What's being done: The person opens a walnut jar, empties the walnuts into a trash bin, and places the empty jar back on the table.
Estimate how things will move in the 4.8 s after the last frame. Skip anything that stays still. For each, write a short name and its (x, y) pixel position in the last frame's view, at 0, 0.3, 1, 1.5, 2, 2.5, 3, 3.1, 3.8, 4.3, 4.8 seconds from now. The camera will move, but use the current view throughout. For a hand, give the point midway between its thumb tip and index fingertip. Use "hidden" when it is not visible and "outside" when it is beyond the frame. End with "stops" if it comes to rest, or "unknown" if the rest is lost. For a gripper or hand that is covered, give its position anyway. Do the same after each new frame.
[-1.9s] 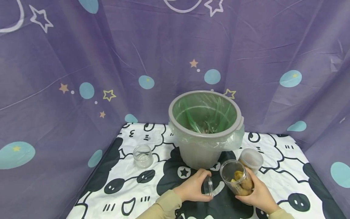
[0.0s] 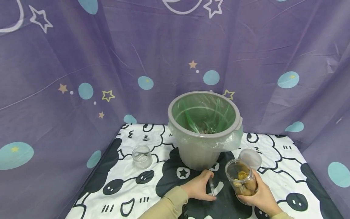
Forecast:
clear round plastic lid: (212, 187) (210, 187) (207, 188) stops
left hand: (211, 187) (209, 186) (204, 187) (203, 188) (202, 190) (202, 188) (198, 178) (194, 172) (172, 149) (162, 131) (176, 124)

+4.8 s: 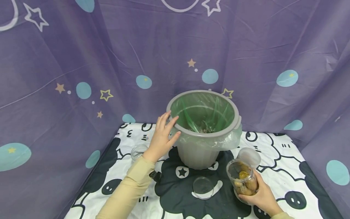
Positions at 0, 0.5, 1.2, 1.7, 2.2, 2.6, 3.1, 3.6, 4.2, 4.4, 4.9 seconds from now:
tall clear plastic jar: (242, 178) (244, 177) (256, 164) (266, 146) (264, 131) (259, 118) (250, 112) (241, 110) (237, 109) stops
bunch of walnuts: (246, 183) (247, 183) (260, 169) (270, 151) (268, 136) (264, 124) (258, 118) (248, 113) (244, 112) stops
left hand: (175, 124) (186, 125) (187, 127) stops
right hand: (239, 181) (241, 181) (254, 167) (264, 149) (262, 136) (258, 123) (251, 116) (243, 113) (240, 110) (240, 110) (239, 107)

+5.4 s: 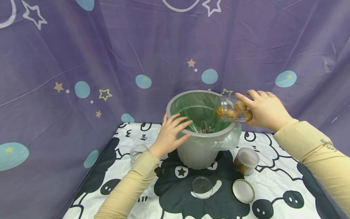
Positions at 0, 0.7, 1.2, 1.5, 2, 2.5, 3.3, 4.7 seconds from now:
tall clear plastic jar: (236, 109) (234, 110) (233, 109) (233, 109) (234, 110) (234, 110) (236, 108) (254, 113)
bunch of walnuts: (236, 111) (234, 114) (232, 113) (229, 114) (230, 115) hidden hidden hidden
right hand: (239, 107) (236, 107) (236, 108) (236, 109) (236, 109) (236, 108) (240, 109) (255, 118)

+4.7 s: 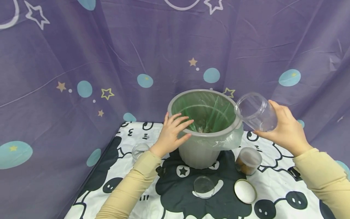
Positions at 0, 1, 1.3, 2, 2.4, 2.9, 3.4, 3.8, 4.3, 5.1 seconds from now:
tall clear plastic jar: (256, 113) (265, 126) (271, 133) (278, 147) (281, 155) (283, 165) (286, 170) stops
right hand: (258, 117) (265, 131) (268, 137) (274, 149) (278, 158) (281, 167) (284, 170) (285, 170) (282, 168) (285, 169)

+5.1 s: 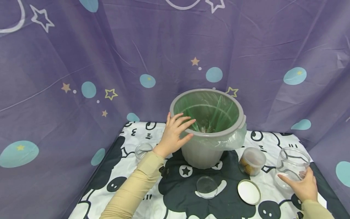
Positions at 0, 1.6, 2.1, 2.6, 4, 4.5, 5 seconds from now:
right hand: (290, 170) (293, 193) unknown

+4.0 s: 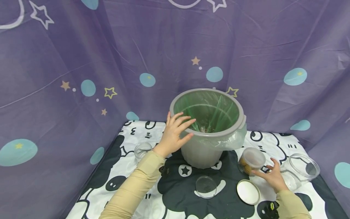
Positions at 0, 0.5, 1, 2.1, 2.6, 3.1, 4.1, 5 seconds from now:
small container with frosted lid: (252, 161) (253, 161) (253, 161) (251, 160) (251, 162) (253, 163) (247, 168) (234, 174)
right hand: (259, 164) (253, 163) (246, 162) (246, 163) (246, 164) (248, 166) (243, 171) (229, 176)

